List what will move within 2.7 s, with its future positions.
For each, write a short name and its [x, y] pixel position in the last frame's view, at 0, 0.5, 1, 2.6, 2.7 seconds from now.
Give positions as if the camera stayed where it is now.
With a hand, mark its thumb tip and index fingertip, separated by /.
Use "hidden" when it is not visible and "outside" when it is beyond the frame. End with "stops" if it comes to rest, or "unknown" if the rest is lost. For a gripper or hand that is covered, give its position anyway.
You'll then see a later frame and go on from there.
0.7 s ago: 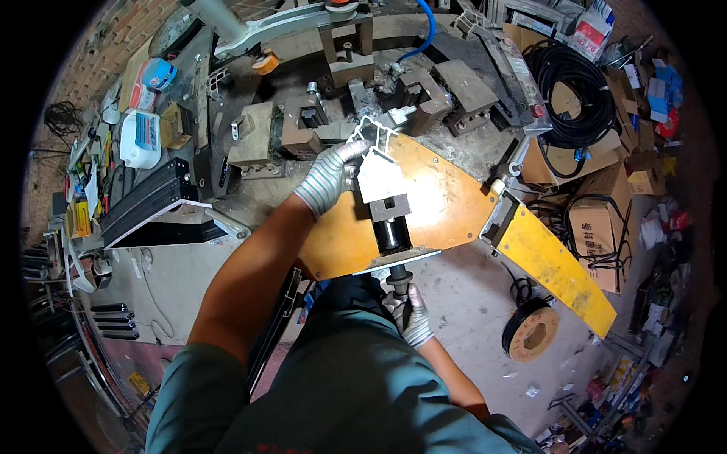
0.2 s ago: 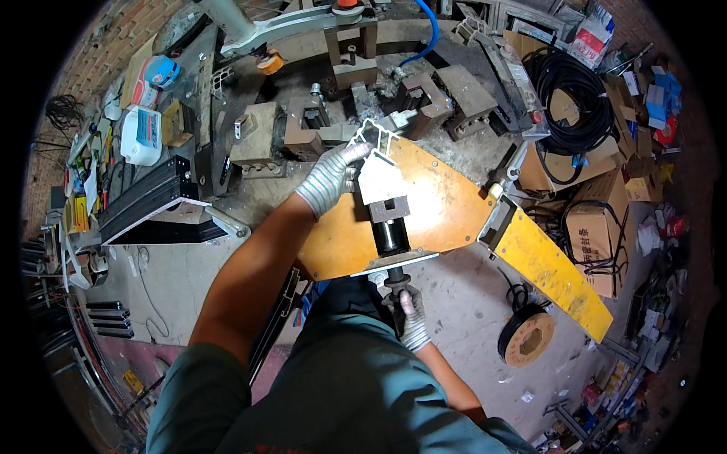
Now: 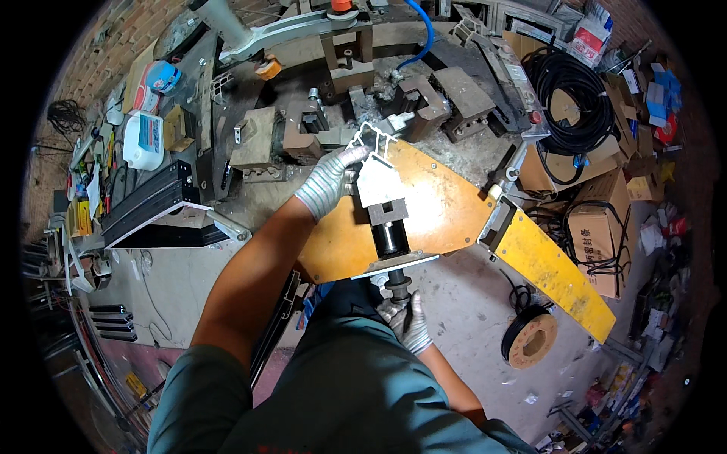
aluminium corner connector: [374, 138] [372, 138] [373, 140] [376, 161] [377, 161]
left hand: [363, 149]/[370, 153] [360, 149]/[368, 153] [361, 150]/[369, 153] [369, 173]/[377, 174] [369, 172]/[377, 173]
right hand: [413, 292]/[394, 288] [412, 291]/[391, 285] [407, 294]/[397, 286] [419, 303]/[404, 302] [419, 303]/[404, 302]

